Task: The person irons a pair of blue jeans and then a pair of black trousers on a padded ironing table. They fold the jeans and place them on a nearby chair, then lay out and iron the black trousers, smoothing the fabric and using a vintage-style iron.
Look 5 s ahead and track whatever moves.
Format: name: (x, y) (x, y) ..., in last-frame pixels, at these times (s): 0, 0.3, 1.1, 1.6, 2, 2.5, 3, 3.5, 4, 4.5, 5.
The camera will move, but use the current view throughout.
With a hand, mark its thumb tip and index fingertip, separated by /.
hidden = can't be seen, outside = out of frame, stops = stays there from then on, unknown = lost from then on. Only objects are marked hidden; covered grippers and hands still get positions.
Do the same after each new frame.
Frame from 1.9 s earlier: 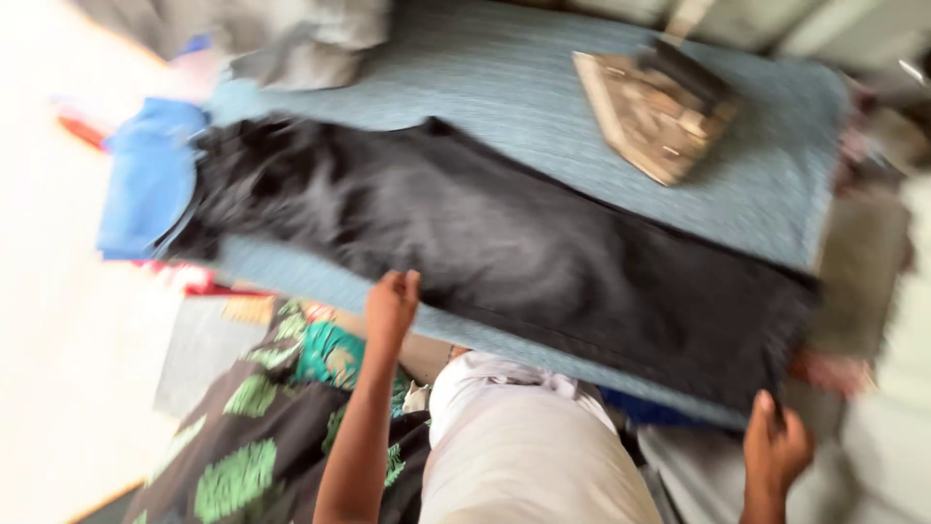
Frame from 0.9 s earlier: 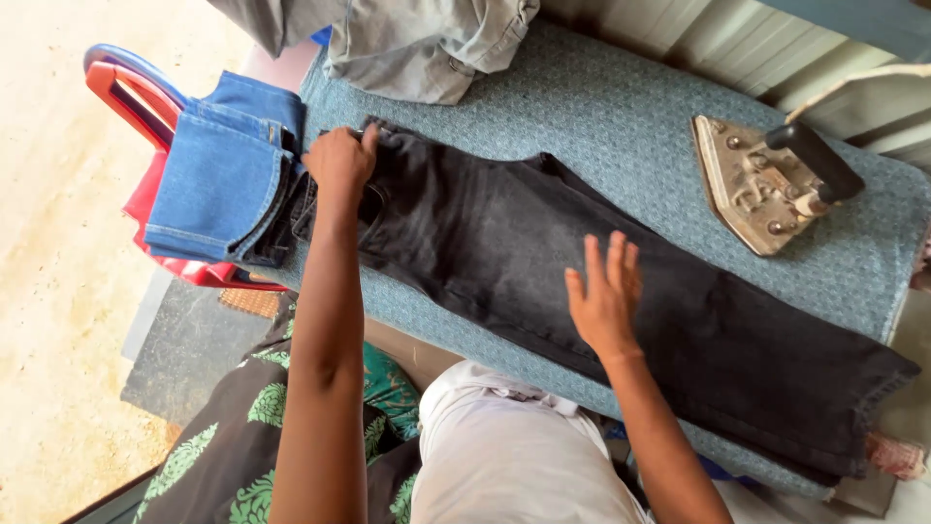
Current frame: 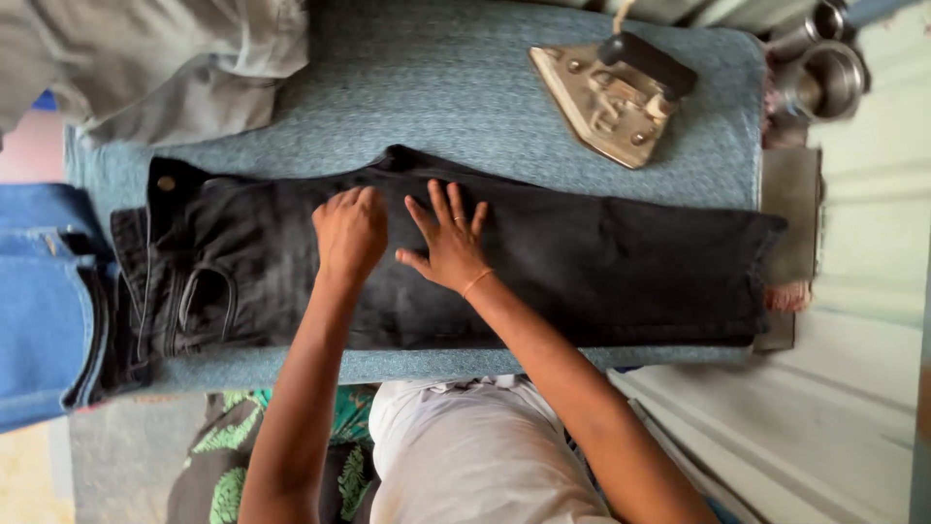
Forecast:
black trousers: (444, 262) (463, 262) (429, 259) (451, 259) (475, 258) (494, 262) (482, 257) (490, 260) (484, 253) (476, 268) (578, 219)
left hand: (377, 205)/(376, 203) (391, 153)/(388, 152) (485, 232)/(480, 197) (516, 243)/(495, 202) (529, 314)/(521, 300) (322, 313)/(320, 322) (285, 310)/(265, 317) (282, 305)/(289, 319) (257, 302)/(256, 319) (267, 311)/(230, 311) (193, 307)/(193, 285)
right hand: (391, 254)/(402, 188) (471, 253)/(503, 194) (483, 258)/(508, 205) (755, 300)/(775, 300) (726, 322)/(738, 322) (725, 308)/(747, 304) (725, 309)/(757, 315) (723, 302)/(752, 310) (726, 292)/(754, 303) (759, 293)/(770, 286) outside

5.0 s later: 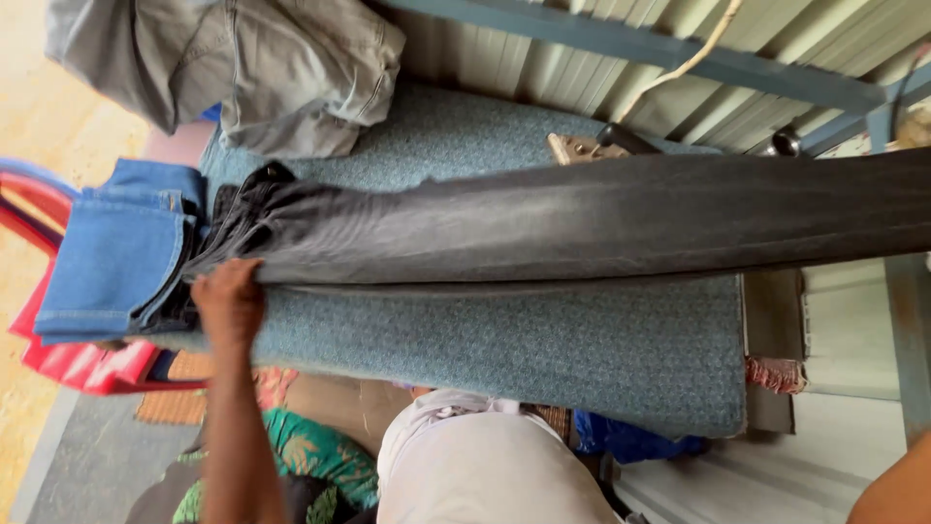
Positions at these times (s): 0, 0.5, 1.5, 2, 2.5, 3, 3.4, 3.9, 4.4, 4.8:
black trousers: (560, 226) (507, 276) (480, 256) (491, 260) (478, 275) (476, 274) (463, 263) (432, 275) (440, 274) (438, 268)
left hand: (250, 274)/(256, 255) (242, 129)/(238, 104) (376, 312)/(351, 288) (352, 310)/(343, 290) (359, 336)/(359, 322) (407, 304)/(377, 275) (464, 362)/(456, 334) (396, 343)/(396, 325) (410, 338)/(374, 328) (352, 335)/(339, 324)
right hand: (883, 246)/(882, 253) (874, 287)/(879, 324) (730, 328)/(745, 318) (756, 306)/(772, 292) (715, 343)/(738, 336) (722, 371)/(741, 390) (458, 364)/(457, 335) (649, 346)/(676, 326) (669, 298)/(682, 271) (668, 282)/(684, 260)

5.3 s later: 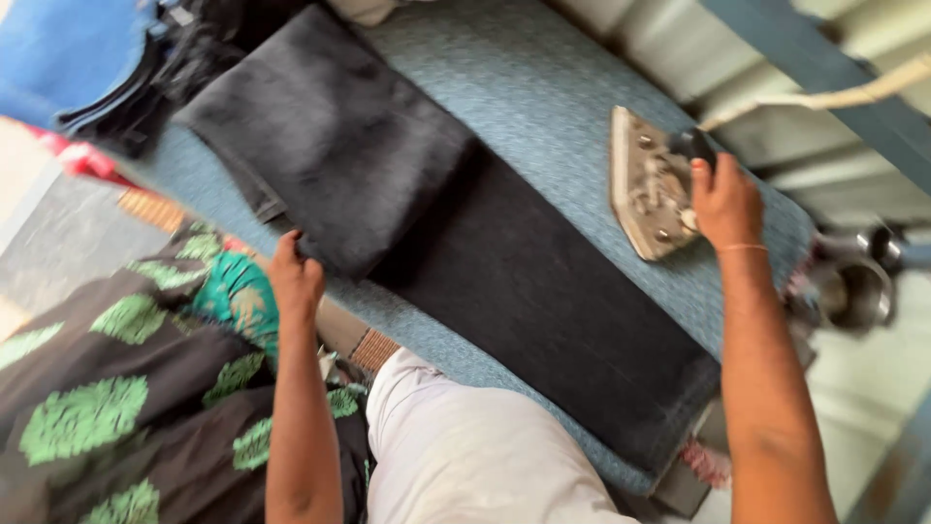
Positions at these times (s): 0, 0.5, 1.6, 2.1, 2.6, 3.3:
black trousers: (429, 211) (427, 210) (383, 185) (382, 191) (392, 196) (417, 207)
left hand: (302, 252)/(295, 227) (307, 260)/(305, 228) (326, 237)/(318, 237) (326, 244)/(316, 241) (327, 240)/(318, 246) (512, 256)/(518, 216)
right hand: (698, 162)/(718, 152) (419, 178)/(411, 204) (444, 106)/(448, 105) (442, 104)/(449, 100) (458, 185)/(467, 146) (693, 361)/(713, 347)

